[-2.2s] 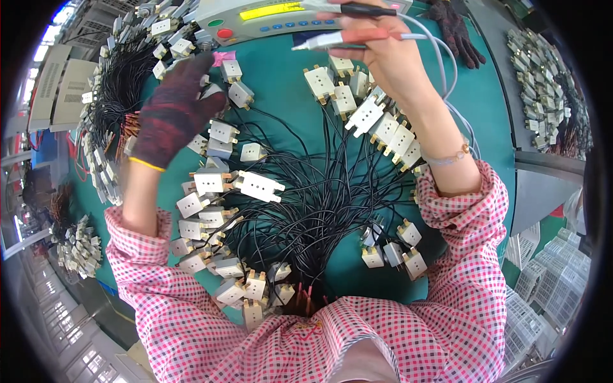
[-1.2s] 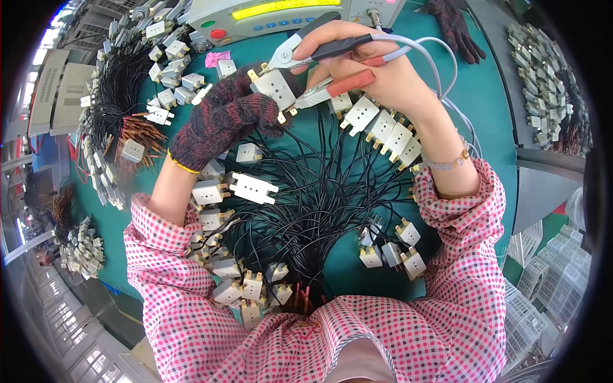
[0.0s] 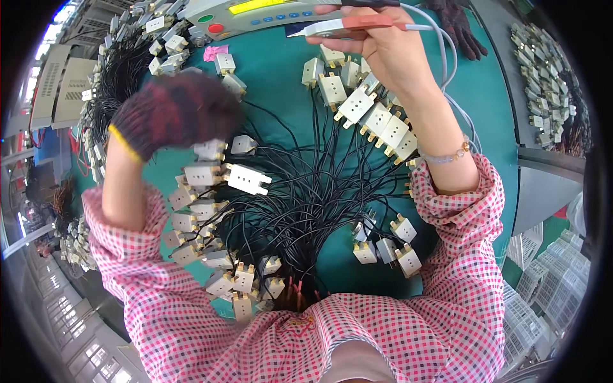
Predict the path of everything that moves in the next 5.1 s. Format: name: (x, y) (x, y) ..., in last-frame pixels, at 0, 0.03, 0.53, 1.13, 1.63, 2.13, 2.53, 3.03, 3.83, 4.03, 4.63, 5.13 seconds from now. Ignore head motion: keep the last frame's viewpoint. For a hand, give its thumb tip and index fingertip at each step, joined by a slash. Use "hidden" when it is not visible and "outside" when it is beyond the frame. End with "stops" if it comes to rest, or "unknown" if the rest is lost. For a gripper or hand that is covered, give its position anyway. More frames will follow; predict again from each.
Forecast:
red and black test clips with grey leads: (356, 13) (356, 12) (352, 15) (311, 69) (306, 74) (311, 63) (334, 40) (352, 19) (326, 49) (325, 53) (321, 49) (331, 42)
white thermostat switch with black lead: (312, 72) (312, 72) (263, 68) (249, 78) (254, 72) (263, 67) (231, 101) hidden hidden hidden hidden hidden
white thermostat switch with black lead: (332, 55) (332, 55) (332, 55) (332, 55) (332, 55) (332, 55) (332, 55) (290, 60) (269, 53) (272, 53) (275, 50) (277, 48)
left hand: (236, 111)/(239, 101) (248, 93)/(250, 81) (261, 80)/(270, 50) (251, 87)/(261, 61) (257, 82)/(261, 55) (262, 77)/(267, 50) (241, 69)/(245, 43) (295, 71)/(276, 44) (277, 60)/(286, 44) stops
right hand: (349, 14)/outside (350, 15)/outside (344, 16)/outside (301, 63)/(284, 54) (296, 68)/(276, 59) (299, 60)/(279, 49) (327, 30)/(309, 16) (342, 21)/(338, 2) (319, 41)/(298, 28) (319, 50)/(299, 41) (318, 49)/(294, 34) (316, 40)/(301, 28)

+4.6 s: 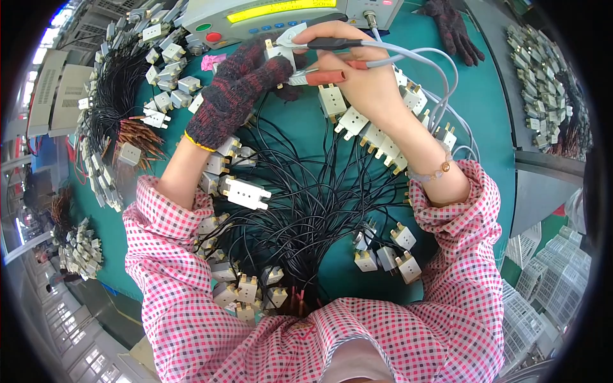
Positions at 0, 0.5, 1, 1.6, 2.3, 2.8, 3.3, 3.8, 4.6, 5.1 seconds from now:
red and black test clips with grey leads: (326, 59) (335, 52) (371, 27) (342, 75) (359, 81) (360, 77) (394, 62) (373, 92) (333, 125) (333, 106)
white thermostat switch with black lead: (280, 59) (281, 57) (227, 80) stops
white thermostat switch with black lead: (332, 101) (332, 101) (330, 95) (288, 102) (300, 101) (302, 103) (265, 150) stops
white thermostat switch with black lead: hidden hidden hidden hidden hidden hidden (335, 104) (293, 87) (288, 103) (284, 100)
left hand: (281, 68)/(288, 51) (280, 66)/(285, 49) (318, 95)/(312, 72) (293, 113)/(289, 79) (310, 114)/(310, 74) (317, 116)/(311, 80) (326, 125)/(334, 115) (299, 115)/(305, 113) (288, 104)/(294, 87) (283, 121)/(288, 90)
right hand: (323, 58)/(299, 44) (321, 49)/(306, 37) (360, 22)/(356, 8) (336, 84)/(316, 73) (362, 78)/(325, 75) (352, 73)/(335, 72) (385, 56)/(371, 44) (365, 85)/(350, 68) (331, 116)/(314, 102) (329, 104)/(307, 85)

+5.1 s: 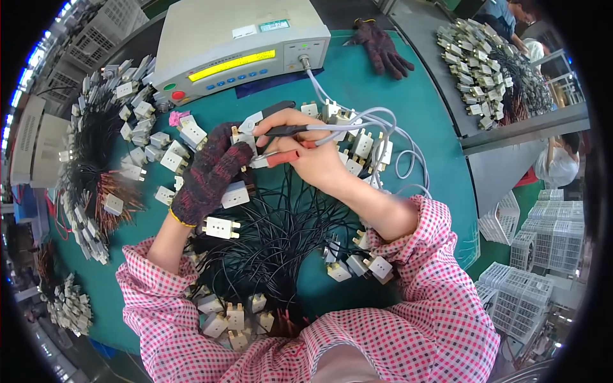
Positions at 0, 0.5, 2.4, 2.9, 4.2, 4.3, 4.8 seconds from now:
red and black test clips with grey leads: (283, 144) (319, 86) (320, 114) (336, 89) (290, 133) (287, 132) (360, 80)
white thermostat switch with black lead: hidden (290, 123) (246, 156) hidden hidden hidden hidden
white thermostat switch with black lead: hidden hidden hidden (301, 129) (254, 132) stops
left hand: (244, 163)/(246, 136) (282, 137)/(282, 109) (251, 157)/(265, 128) (298, 146)/(302, 116) (248, 148)/(252, 119) (252, 145)/(257, 126) (255, 135)/(252, 115)
right hand: (279, 142)/(260, 129) (314, 85)/(304, 67) (316, 111)/(295, 100) (331, 88)/(321, 69) (287, 132)/(265, 123) (284, 132)/(264, 123) (354, 79)/(343, 58)

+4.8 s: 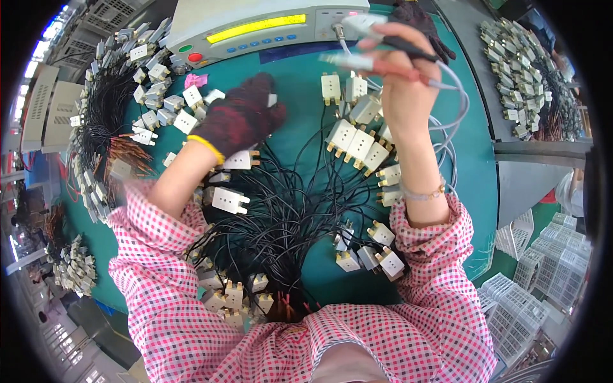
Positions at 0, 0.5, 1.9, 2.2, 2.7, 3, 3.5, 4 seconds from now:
red and black test clips with grey leads: (393, 56) (394, 53) (373, 55) (378, 54) (320, 92) (320, 97) (316, 97) (340, 77)
white thermostat switch with black lead: (330, 87) (317, 77) (245, 78) (248, 84) hidden hidden hidden hidden
white thermostat switch with black lead: (356, 88) (356, 88) (356, 88) (329, 87) (279, 94) (279, 97) (279, 100) (268, 101)
left hand: (271, 105)/(269, 83) (321, 95)/(325, 70) (255, 85)/(245, 57) (318, 97)/(318, 66) (282, 106)/(273, 83) (283, 107)/(278, 78) (286, 109)/(280, 81) (278, 108)/(281, 83)
right hand: (386, 54)/(375, 28) (389, 47)/(379, 26) (366, 51)/(350, 35) (375, 49)/(368, 33) (316, 92)/(294, 81) (319, 97)/(297, 88) (315, 95)/(293, 86) (335, 82)/(319, 66)

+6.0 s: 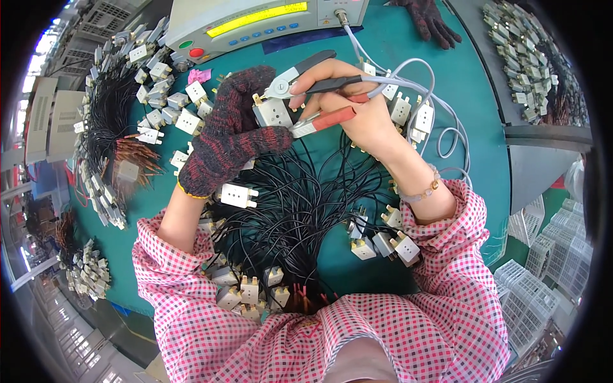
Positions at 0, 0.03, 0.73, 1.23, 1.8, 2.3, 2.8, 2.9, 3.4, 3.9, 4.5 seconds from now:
red and black test clips with grey leads: (328, 100) (329, 99) (556, 79) (484, 157) (508, 166) (529, 161) (587, 192) (539, 182) (427, 84) (310, 79) (306, 85)
white thermostat switch with black lead: (273, 114) (272, 113) (253, 146) hidden hidden hidden hidden hidden hidden hidden hidden
white thermostat switch with black lead: hidden hidden (368, 79) (368, 79) (368, 79) (368, 79) (345, 69) (354, 66) (251, 70) (256, 81) (259, 80)
left hand: (282, 134)/(266, 72) (282, 134)/(267, 72) (266, 142)/(263, 116) (384, 111)/(392, 77) (434, 126)/(428, 109) (453, 225)/(464, 212) (352, 90)/(327, 62) (360, 86)/(337, 56) (254, 87)/(254, 61) (237, 87)/(260, 72) (252, 116)/(246, 83)
right hand: (321, 101)/(297, 90) (320, 102)/(297, 89) (543, 65)/(527, 43) (480, 152)/(477, 134) (506, 159)/(506, 144) (536, 158)/(538, 138) unknown

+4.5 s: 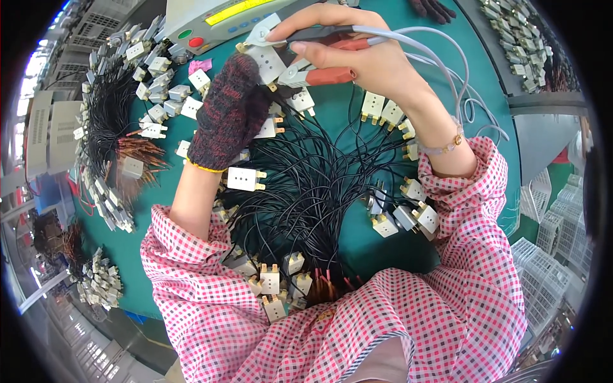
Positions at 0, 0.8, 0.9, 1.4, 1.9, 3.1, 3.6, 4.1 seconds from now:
red and black test clips with grey leads: (324, 54) (382, 14) (380, 16) (377, 59) (377, 63) (397, 10) (385, 21) (375, 31)
white thermostat switch with black lead: (265, 63) (258, 75) (258, 75) hidden hidden hidden hidden hidden
white thermostat switch with black lead: hidden hidden (343, 66) (317, 81) (319, 83) hidden hidden hidden
white thermostat switch with black lead: hidden (383, 60) (383, 60) hidden hidden (382, 55) (324, 32) (322, 33)
left hand: (259, 100)/(251, 68) (366, 79)/(340, 59) (355, 76)/(339, 58) (315, 85)/(306, 52) (316, 89)/(308, 56) (384, 66)/(364, 45) (317, 46)/(314, 30) (309, 52)/(310, 25)
right hand: (301, 56)/(281, 43) (366, 4)/outside (365, 10)/outside (356, 61)/(338, 53) (356, 66)/(340, 59) (385, 3)/outside (370, 13)/(361, 1) (360, 21)/(349, 11)

